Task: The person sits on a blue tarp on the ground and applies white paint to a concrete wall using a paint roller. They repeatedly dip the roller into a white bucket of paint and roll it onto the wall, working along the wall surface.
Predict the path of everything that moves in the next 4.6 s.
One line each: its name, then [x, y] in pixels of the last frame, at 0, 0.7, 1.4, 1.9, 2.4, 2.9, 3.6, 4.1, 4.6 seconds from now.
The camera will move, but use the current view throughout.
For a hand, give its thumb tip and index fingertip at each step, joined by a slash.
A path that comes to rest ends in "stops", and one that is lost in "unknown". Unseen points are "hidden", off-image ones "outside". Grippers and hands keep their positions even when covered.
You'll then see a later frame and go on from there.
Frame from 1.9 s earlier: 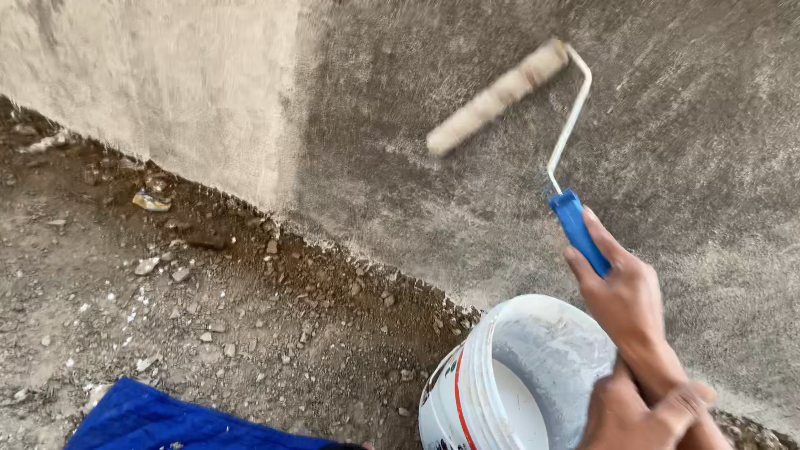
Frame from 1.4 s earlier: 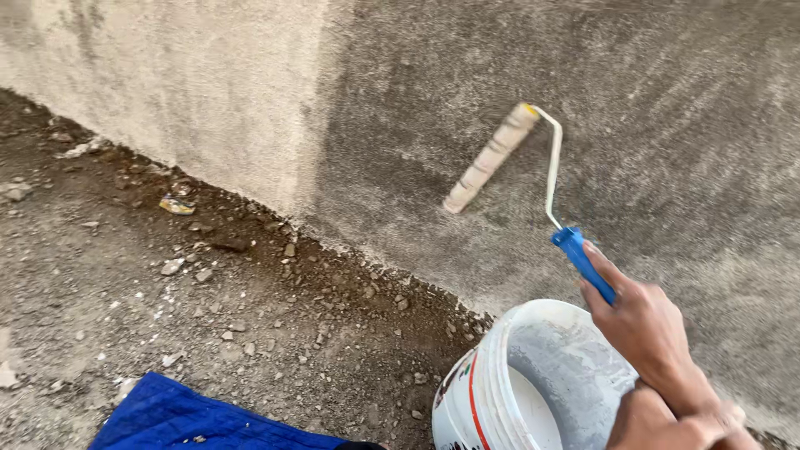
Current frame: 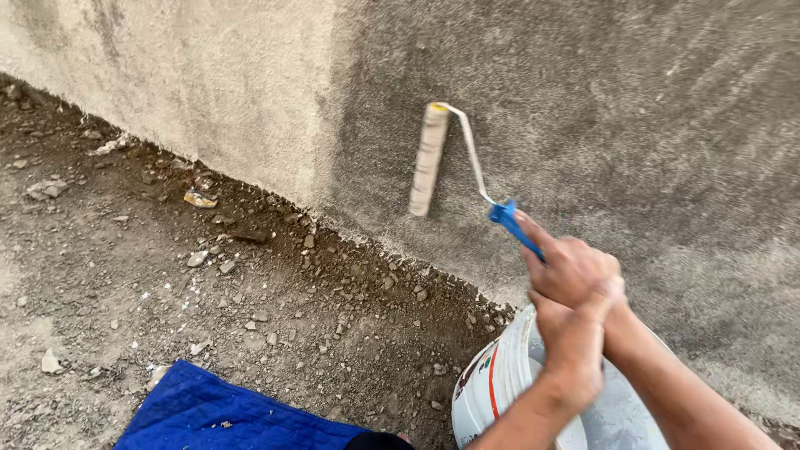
paint roller with blue handle: [476, 169] [536, 196] [554, 210] [680, 264] [640, 218] [690, 279] [731, 264] [706, 288] [739, 235]
left hand: [611, 283]/[551, 258] [698, 346]/[675, 306] [726, 382]/[703, 356] outside/[673, 404] [748, 437]/[705, 389] outside/[677, 423] outside/[671, 386] [742, 440]/[685, 383] [725, 395]/[666, 332]
right hand: [525, 253]/[522, 216] [600, 290]/[593, 249] [605, 308]/[615, 269] [685, 384]/[710, 354] [655, 335]/[681, 304] [679, 387]/[705, 366] [698, 367]/[712, 349] [667, 366]/[663, 348] [668, 326]/[662, 310]

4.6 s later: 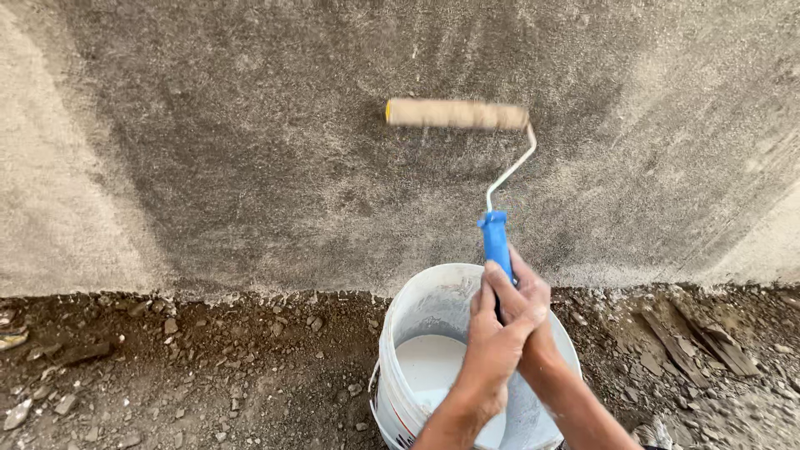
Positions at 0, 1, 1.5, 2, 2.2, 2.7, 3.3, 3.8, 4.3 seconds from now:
paint roller with blue handle: [509, 172] [544, 238] [558, 247] [573, 256] [581, 259] [645, 225] [623, 219] [790, 140] [739, 159]
left hand: [539, 308]/[496, 270] [604, 366]/[576, 341] unknown
right hand: [489, 268]/[484, 254] [554, 313]/[565, 296] unknown

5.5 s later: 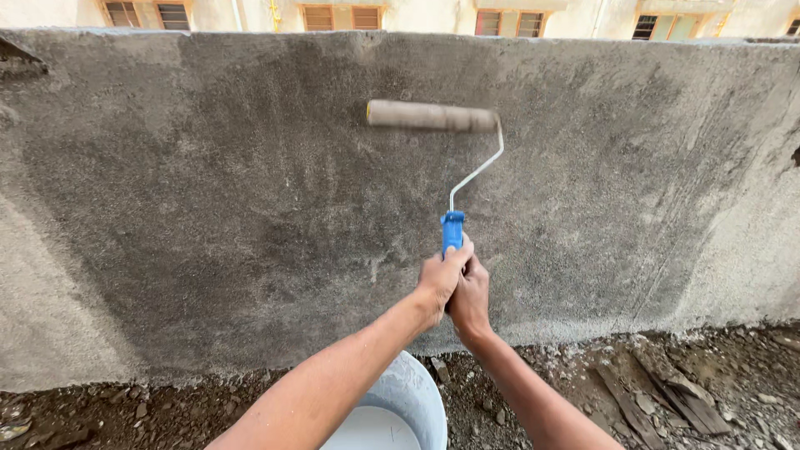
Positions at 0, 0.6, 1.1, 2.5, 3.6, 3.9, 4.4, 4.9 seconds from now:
paint roller with blue handle: [471, 176] [440, 303] [417, 143] [375, 234] [379, 297] [356, 266] [259, 166] [342, 266]
left hand: [468, 244]/[470, 261] [451, 351]/[448, 369] [415, 200]/[427, 223] [365, 288]/[373, 307] [372, 343]/[386, 364] [350, 316]/[361, 339] [275, 221]/[291, 232] [339, 321]/[352, 352]
right hand: [451, 252]/[445, 248] [428, 365]/[430, 351] [398, 230]/[404, 201] [346, 318]/[367, 278] [363, 375]/[376, 332] [341, 359]/[354, 312] [273, 262]/[283, 221] [345, 369]/[361, 327]

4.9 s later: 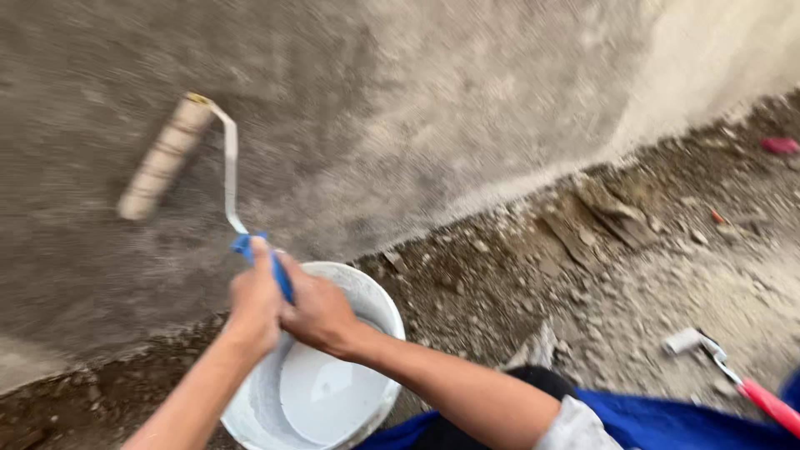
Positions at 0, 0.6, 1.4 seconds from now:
paint roller with blue handle: [231, 181] [127, 116] [128, 108]
left hand: [257, 246]/[285, 273] [216, 185]/[229, 212] [226, 179]/[234, 210]
right hand: [274, 299]/[280, 247] [208, 238]/[214, 209] [216, 234]/[220, 212]

